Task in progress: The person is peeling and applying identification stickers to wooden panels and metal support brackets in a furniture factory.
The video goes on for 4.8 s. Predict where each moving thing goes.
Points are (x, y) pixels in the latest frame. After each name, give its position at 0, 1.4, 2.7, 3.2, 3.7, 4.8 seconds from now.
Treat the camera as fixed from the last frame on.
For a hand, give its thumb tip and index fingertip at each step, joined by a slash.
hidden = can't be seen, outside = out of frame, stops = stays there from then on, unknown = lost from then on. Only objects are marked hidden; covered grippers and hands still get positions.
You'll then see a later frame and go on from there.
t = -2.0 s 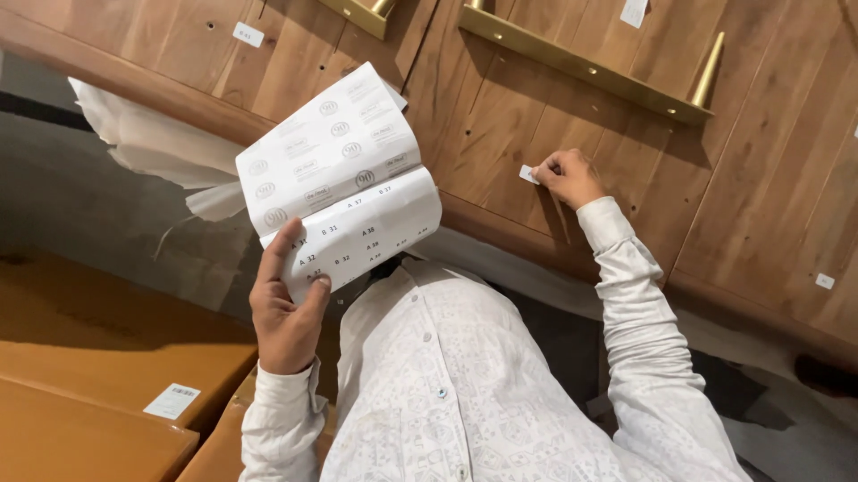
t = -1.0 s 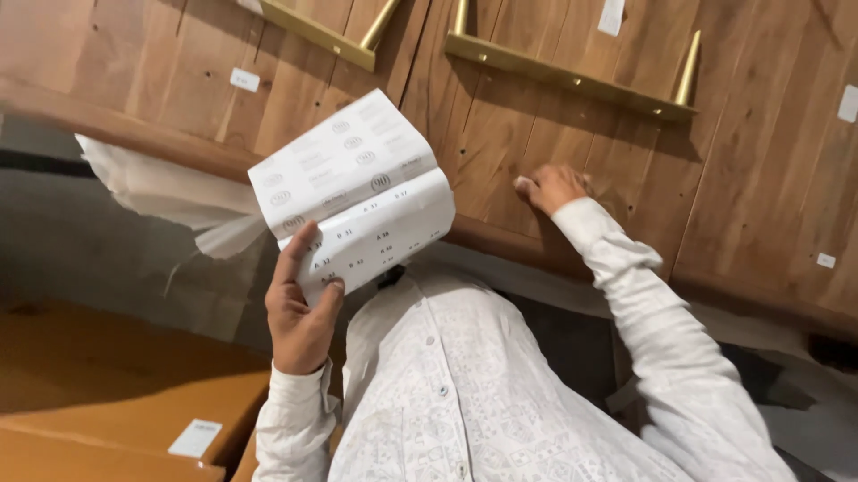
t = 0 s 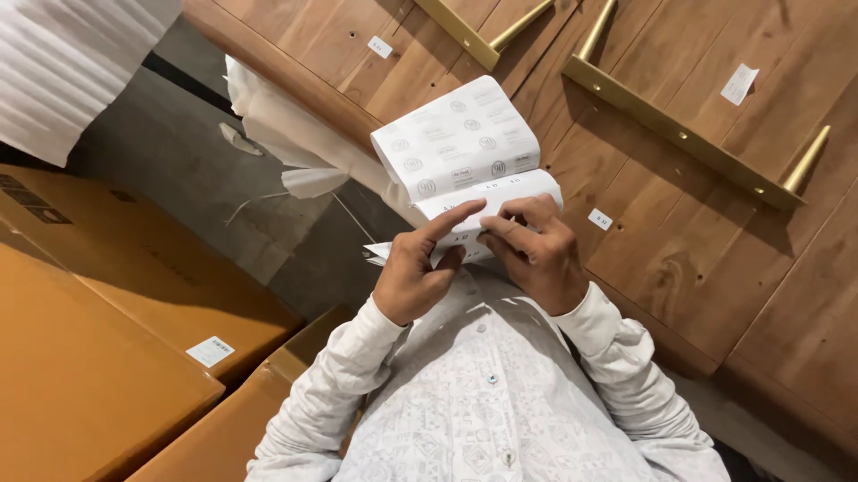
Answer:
white sticker sheet: (466, 171) (445, 180) (449, 181) (453, 177) (459, 178) hidden
small white ID sticker: hidden (647, 122) (658, 126) (658, 126) (706, 149) (706, 149)
left hand: (457, 254)/(480, 200) (433, 260)/(429, 211) (430, 267)/(426, 215) (430, 266)/(426, 213) (425, 264)/(424, 208) unknown
right hand: (484, 237)/(487, 220) (644, 128)/(654, 128) (664, 137)/(667, 130) (644, 130)/(665, 136) (676, 152)/(670, 138) outside

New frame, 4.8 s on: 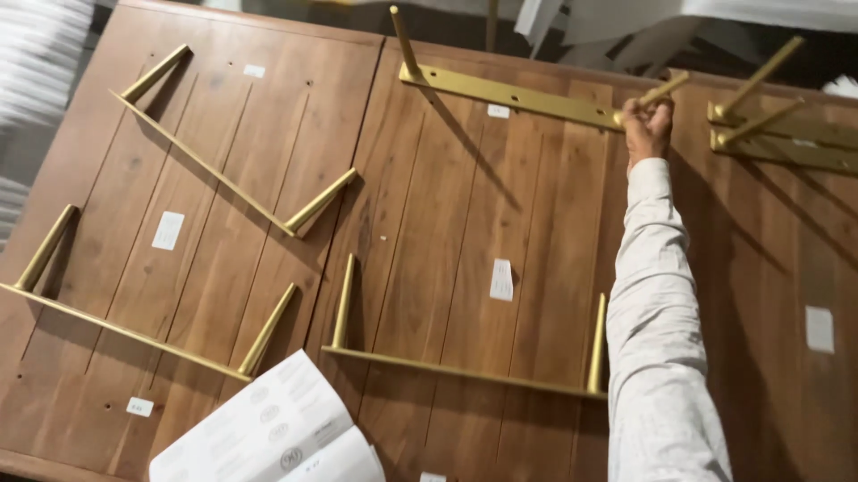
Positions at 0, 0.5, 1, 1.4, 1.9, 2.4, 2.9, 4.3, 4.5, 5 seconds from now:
white sticker sheet: hidden hidden hidden (282, 479) (279, 480) outside outside outside outside (269, 479)
gold two-legged metal bracket: (516, 98) (508, 100) (481, 240) (499, 225) (490, 227) (510, 226) stops
small white ID sticker: hidden hidden hidden hidden (449, 240) (449, 240) (449, 240) (447, 240) (373, 286) outside
right hand: (621, 105)/(654, 93) (616, 135)/(619, 156) (617, 232)/(626, 255) (611, 194)/(620, 205) (594, 202)/(612, 197) (510, 230)/(510, 220) (508, 231)/(508, 223) (500, 220)/(504, 223) (445, 251)/(452, 260) outside

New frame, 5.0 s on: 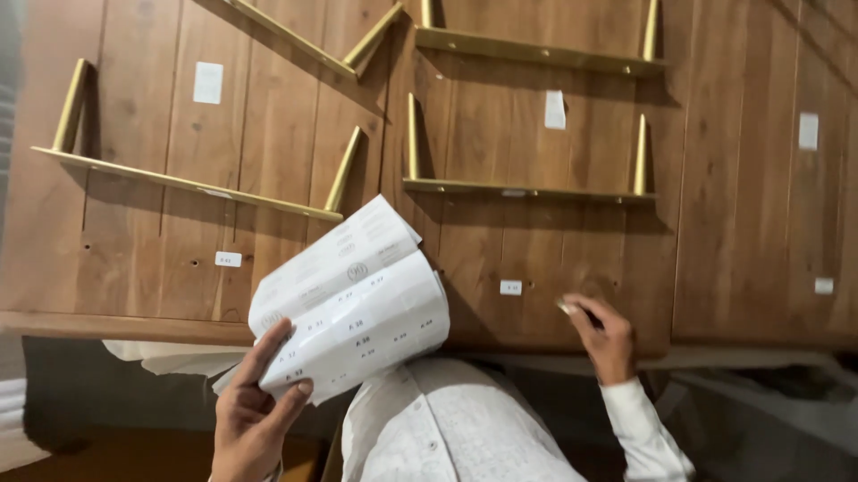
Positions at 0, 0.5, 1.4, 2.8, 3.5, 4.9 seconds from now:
white sticker sheet: (351, 297) (387, 294) (432, 317) (387, 299) (382, 288) (381, 286)
small white ID sticker: hidden hidden hidden (527, 196) (528, 61) (520, 54)
left hand: (310, 385)/(287, 326) (333, 379)/(320, 312) (394, 374)/(391, 311) (361, 375)/(322, 306) (373, 370)/(322, 312) (373, 366)/(318, 314)
right hand: (571, 309)/(570, 297) (578, 423)/(573, 415) (505, 366)/(492, 351) (532, 202)/(539, 199) (533, 65)/(543, 61) (516, 54)/(548, 55)

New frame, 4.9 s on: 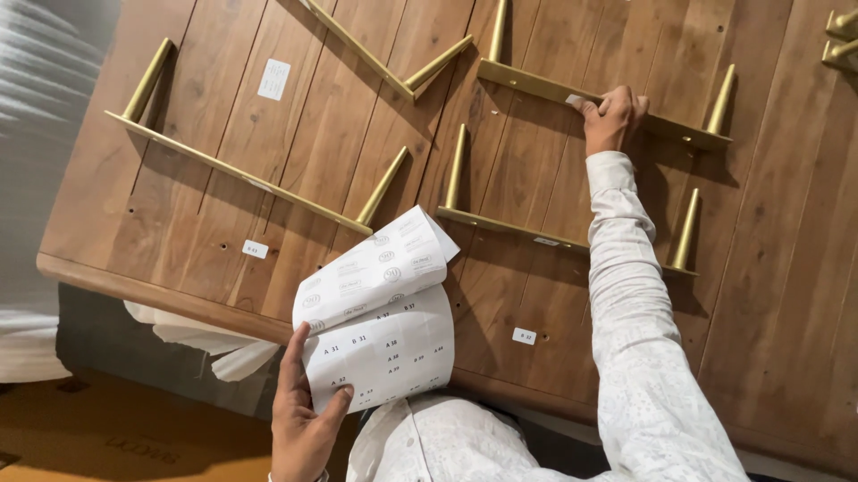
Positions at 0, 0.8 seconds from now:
right hand: (571, 100)/(605, 108) (572, 101)/(586, 102)

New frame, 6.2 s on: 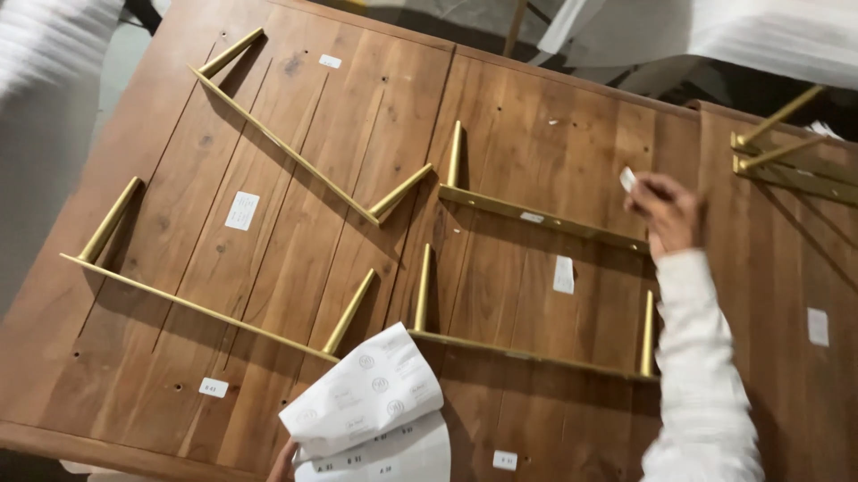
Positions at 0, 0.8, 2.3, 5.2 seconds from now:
white sticker sheet: (369, 418) outside hidden hidden
left hand: (291, 475)/(301, 447) outside/(252, 473) unknown
right hand: (636, 189)/(636, 181) outside (550, 139)/(549, 140) (485, 169)/(457, 171)

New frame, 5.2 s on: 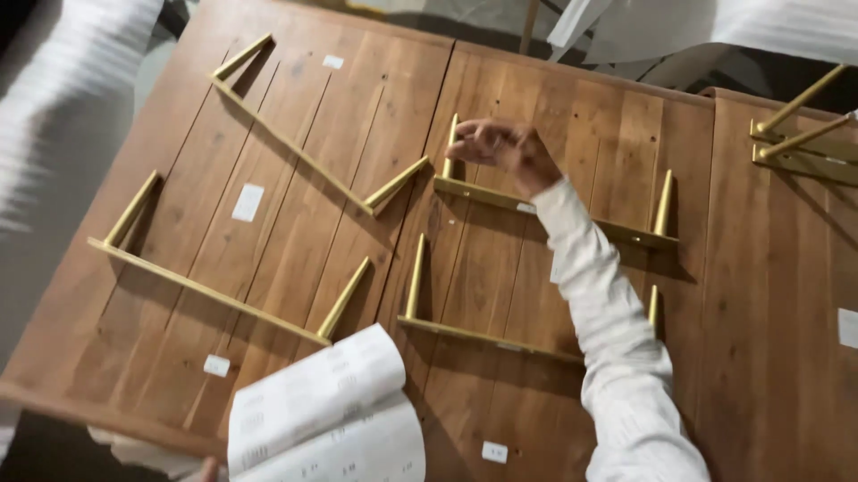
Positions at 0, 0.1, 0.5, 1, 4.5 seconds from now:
white sticker sheet: hidden (309, 426) (330, 421) (296, 438) hidden
right hand: (484, 130)/(457, 135) (463, 180)/(449, 168) (436, 402)/(427, 387) (300, 480)/(281, 461) (635, 192)/(625, 191)

